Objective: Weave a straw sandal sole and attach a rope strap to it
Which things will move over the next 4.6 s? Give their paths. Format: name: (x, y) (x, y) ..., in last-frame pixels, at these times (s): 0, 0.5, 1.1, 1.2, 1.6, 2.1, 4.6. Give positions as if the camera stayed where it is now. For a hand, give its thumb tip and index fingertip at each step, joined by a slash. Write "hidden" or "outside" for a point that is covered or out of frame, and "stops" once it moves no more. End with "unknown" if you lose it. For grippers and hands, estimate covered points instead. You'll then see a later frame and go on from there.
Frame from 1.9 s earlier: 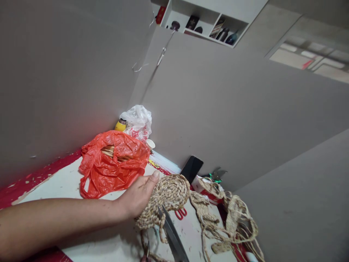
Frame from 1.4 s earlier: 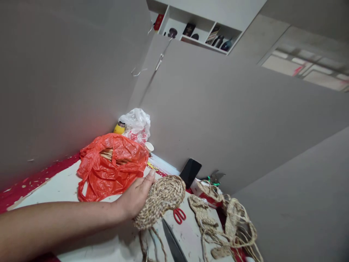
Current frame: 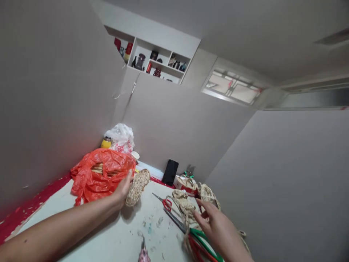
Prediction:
woven straw sole: (137, 187) (148, 200) (155, 203) (155, 205) (151, 191) (150, 191) (145, 191)
short piece of braided straw rope: (187, 224) hidden hidden hidden hidden hidden (181, 216)
left hand: (134, 168)/(143, 182) (145, 177)/(154, 189) (153, 192)/(153, 192) (158, 203)/(159, 204) (154, 191)/(153, 188) (155, 190)/(154, 187) (151, 190)/(150, 188)
right hand: (194, 210)/(191, 205) (161, 179)/(156, 174) (166, 180)/(160, 177) (166, 181)/(159, 177) (167, 187)/(165, 191) (160, 196)/(158, 199) unknown

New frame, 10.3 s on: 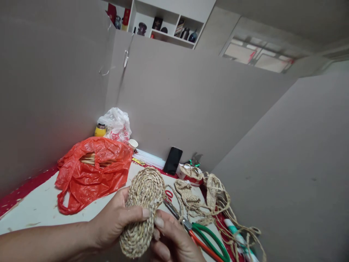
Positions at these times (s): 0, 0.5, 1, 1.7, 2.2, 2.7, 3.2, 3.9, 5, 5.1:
woven straw sole: (142, 211) (143, 214) (137, 215) (138, 222) (139, 228) (144, 227) (133, 217) (136, 198) (132, 222) (132, 222)
left hand: (154, 211)/(151, 199) (152, 217)/(151, 201) (143, 218)/(159, 196) (143, 225)/(159, 210) (145, 236)/(167, 213) (147, 245)/(168, 209) (141, 218)/(149, 216) (143, 206)/(146, 191) (139, 184)/(138, 175) (153, 197)/(153, 188)
right hand: (156, 217)/(157, 226) (156, 240)/(142, 227) unknown

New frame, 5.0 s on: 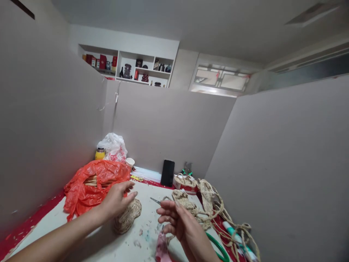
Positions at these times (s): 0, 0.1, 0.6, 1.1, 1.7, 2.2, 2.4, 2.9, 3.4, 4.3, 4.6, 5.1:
woven straw sole: (128, 217) (128, 217) (128, 217) (128, 217) (128, 217) (128, 217) (128, 217) (128, 217) (136, 209) (134, 194) (148, 203) (158, 208)
left hand: (138, 195)/(137, 188) (147, 201)/(148, 195) (159, 203)/(153, 207) outside (115, 172)/(108, 186) (140, 181)/(155, 206) (137, 184)/(157, 208) (135, 188)/(132, 179) (140, 218)/(137, 190) (130, 201)/(130, 173) (146, 194)/(152, 189) (148, 191)/(156, 200)
right hand: (175, 202)/(162, 204) (173, 202)/(159, 206) (177, 198)/(159, 206) (190, 190)/(180, 180) (164, 191)/(156, 194) (159, 206)/(159, 191) (161, 206)/(161, 195) (167, 207)/(162, 199) (153, 230)/(145, 213) (157, 190)/(154, 188) (172, 183)/(159, 175) (170, 185)/(163, 183)

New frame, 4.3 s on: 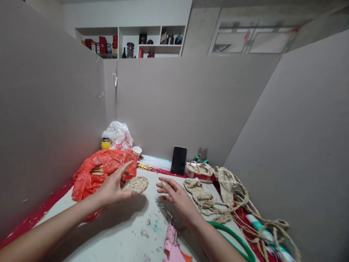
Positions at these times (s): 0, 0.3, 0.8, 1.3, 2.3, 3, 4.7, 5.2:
woven straw sole: (134, 187) (146, 198) (154, 213) (155, 185) (161, 189) (181, 201) (178, 202) (175, 201)
left hand: (132, 192)/(132, 163) (146, 187)/(156, 180) (149, 184)/(159, 194) (154, 171)/(158, 179) (158, 180)/(155, 184) (169, 199)/(164, 199) (165, 205)/(161, 201) (165, 206)/(161, 205)
right hand: (162, 181)/(159, 178) (179, 175)/(163, 165) (175, 178)/(168, 175) (186, 175)/(176, 167) unknown

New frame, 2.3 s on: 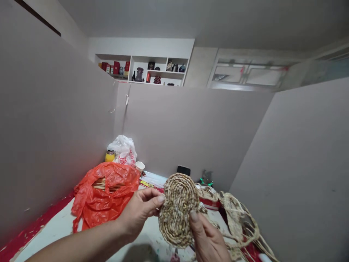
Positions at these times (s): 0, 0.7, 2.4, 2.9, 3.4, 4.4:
woven straw sole: (178, 210) (191, 232) (188, 229) (185, 229) (183, 231) (182, 231)
left hand: (167, 202)/(164, 205) (178, 223)/(172, 224) (175, 230)/(169, 225) (174, 230)/(169, 230) (175, 236)/(175, 236) (171, 223)/(165, 222)

